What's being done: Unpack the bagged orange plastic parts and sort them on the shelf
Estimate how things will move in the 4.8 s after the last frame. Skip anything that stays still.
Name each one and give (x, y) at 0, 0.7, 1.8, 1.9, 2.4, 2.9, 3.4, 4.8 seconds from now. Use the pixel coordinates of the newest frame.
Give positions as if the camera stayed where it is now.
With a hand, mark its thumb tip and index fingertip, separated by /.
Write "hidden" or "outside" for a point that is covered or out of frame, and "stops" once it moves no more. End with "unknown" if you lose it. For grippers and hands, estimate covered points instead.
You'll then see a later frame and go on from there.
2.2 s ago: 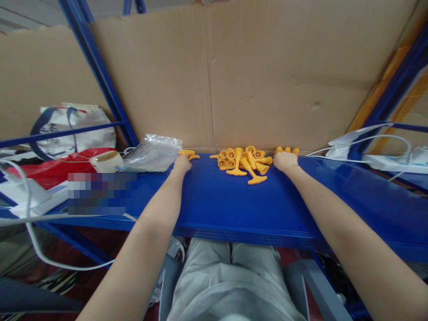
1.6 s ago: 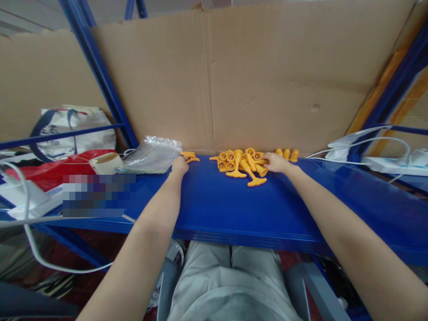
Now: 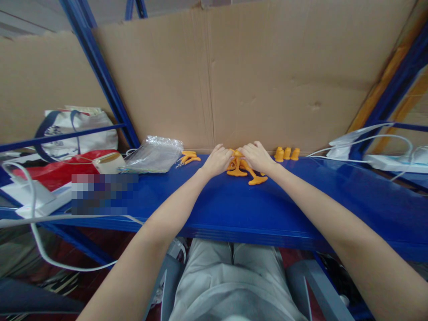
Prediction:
orange T-handle corkscrew: (231, 153) (226, 160) (204, 148) (204, 147) (206, 145) (200, 152) (196, 154) (193, 156)
orange bell-shaped plastic sleeve: (240, 153) (244, 150) (299, 158) (298, 159) (293, 155) (289, 155) stops
left hand: (232, 157)/(231, 160) (240, 151)/(239, 157) (208, 147)/(209, 149) (207, 148)/(206, 146) (207, 151)/(209, 147) (201, 160)/(203, 154) (200, 162)/(196, 159) (229, 157)/(237, 146)
right hand: (240, 156)/(236, 152) (248, 145)/(240, 146) (295, 157)/(297, 159) (294, 160)/(295, 162) (290, 161)/(293, 162) (291, 161)/(291, 162) (291, 162)/(290, 162) (265, 150)/(269, 147)

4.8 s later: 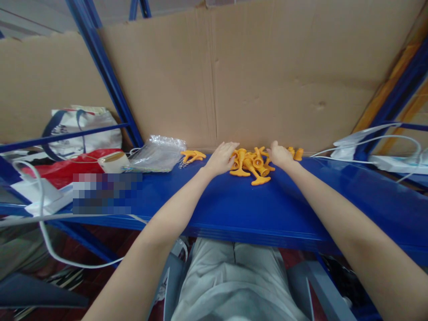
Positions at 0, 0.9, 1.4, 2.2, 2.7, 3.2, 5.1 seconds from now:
orange T-handle corkscrew: (258, 152) (226, 147) (233, 155) (220, 152) (218, 152) (218, 152) (208, 144)
orange bell-shaped plastic sleeve: (270, 153) (241, 155) (242, 155) (301, 138) (305, 156) (299, 157) (299, 156)
left hand: (232, 157)/(240, 146) (234, 155)/(236, 157) (236, 157)/(235, 160) (222, 151)/(220, 155) (220, 151)/(219, 155) (220, 151)/(219, 156) (207, 147)/(211, 146)
right hand: (268, 150)/(272, 147) (239, 158)/(239, 154) (241, 157)/(238, 154) (295, 140)/(296, 134) (302, 156)/(301, 157) (300, 163)/(300, 164) unknown

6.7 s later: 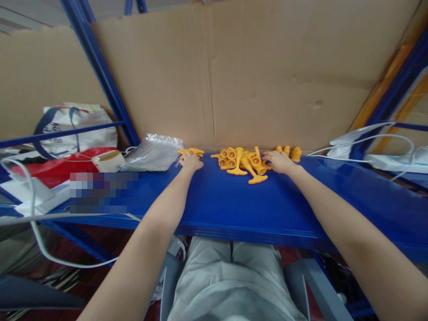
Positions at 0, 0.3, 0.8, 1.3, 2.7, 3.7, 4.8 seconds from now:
orange T-handle corkscrew: hidden hidden hidden (238, 159) (227, 153) (204, 144) (197, 148)
orange bell-shaped plastic sleeve: (267, 158) (267, 159) (276, 141) (250, 153) (245, 152) (307, 160) (304, 156)
left hand: (199, 163)/(194, 156) (202, 158)/(200, 154) (232, 150)/(237, 140) (244, 158)/(243, 153) (235, 152)/(237, 156) (209, 147)/(208, 147) (204, 152)/(201, 150)
right hand: (269, 162)/(260, 161) (267, 162)/(262, 163) (264, 151)/(254, 150) (249, 152)/(241, 151) (241, 157)/(240, 152) (305, 160)/(304, 158) (301, 163)/(299, 163)

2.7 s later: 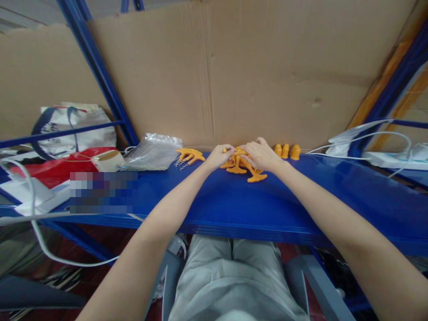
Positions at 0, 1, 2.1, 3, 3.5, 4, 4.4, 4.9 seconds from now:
orange T-handle corkscrew: (226, 152) (204, 143) (196, 146) (196, 149) (195, 150) (195, 154) stops
orange bell-shaped plastic sleeve: (245, 151) (306, 158) (303, 154) stops
orange T-handle corkscrew: hidden (270, 163) (270, 163) (270, 163) (270, 163) (260, 152) (249, 141) (238, 149)
orange bell-shaped plastic sleeve: hidden (258, 159) (258, 159) (258, 159) (258, 159) (260, 156) (268, 135) (253, 140)
left hand: (234, 151)/(236, 155) (208, 146)/(207, 146) (204, 151)/(200, 148) (199, 162)/(199, 152) (197, 158)/(198, 153) unknown
right hand: (240, 156)/(239, 150) (304, 158)/(303, 156) (300, 161)/(298, 161) (297, 162)/(296, 161) (291, 156)/(291, 153) (264, 160)/(264, 159) (249, 137)/(252, 138) (242, 142)/(246, 144)

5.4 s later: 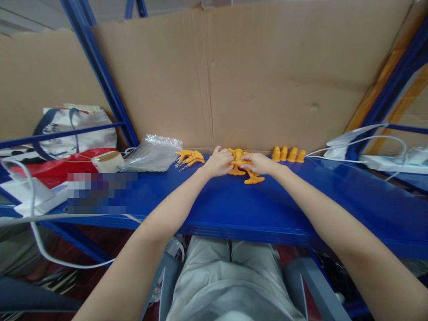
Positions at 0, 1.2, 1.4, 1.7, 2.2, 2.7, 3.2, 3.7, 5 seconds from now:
orange T-handle corkscrew: (231, 154) (231, 155) (231, 153) (230, 154) (221, 157) (221, 156) (221, 156) (221, 156) (198, 150)
orange bell-shaped plastic sleeve: (241, 157) (240, 156) (240, 155) (242, 152) (271, 160) (269, 158) (267, 155) (269, 152) (269, 152)
left hand: (232, 164)/(231, 166) (236, 162)/(229, 166) (236, 161)/(231, 165) (238, 156)/(230, 165) (227, 157)/(220, 164) (227, 154)/(221, 163) (228, 154)/(220, 163) (228, 155)/(220, 163) (200, 150)/(202, 152)
right hand: (239, 166)/(239, 165) (241, 163)/(241, 160) (240, 159)/(239, 158) (244, 152)/(241, 154) (268, 158)/(268, 157) (267, 163)/(268, 164) (263, 161)/(260, 161) (259, 161)/(259, 158) (258, 160)/(259, 158)

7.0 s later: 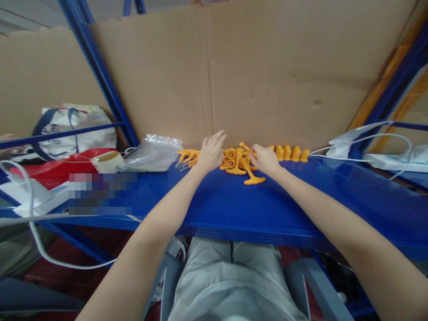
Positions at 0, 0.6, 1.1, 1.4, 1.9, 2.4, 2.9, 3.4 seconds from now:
orange T-handle corkscrew: (245, 148) (234, 153) (232, 153) (232, 154) (222, 155) (215, 154) (212, 151) (203, 154)
orange bell-shaped plastic sleeve: (255, 156) (240, 156) (240, 155) (240, 156) (258, 153) (274, 156) (271, 156) (270, 155)
left hand: (220, 150)/(227, 136) (233, 161)/(235, 161) (234, 161)/(232, 163) (235, 161)/(232, 163) (225, 155)/(222, 158) (219, 153)/(217, 156) (212, 150)/(216, 150) (202, 159)/(208, 157)
right hand: (249, 153)/(250, 153) (237, 162)/(238, 161) (240, 162)/(238, 160) (239, 162)/(239, 159) (257, 153)/(256, 151) (276, 159)/(275, 155) (269, 160)/(266, 161) (269, 161)/(269, 161)

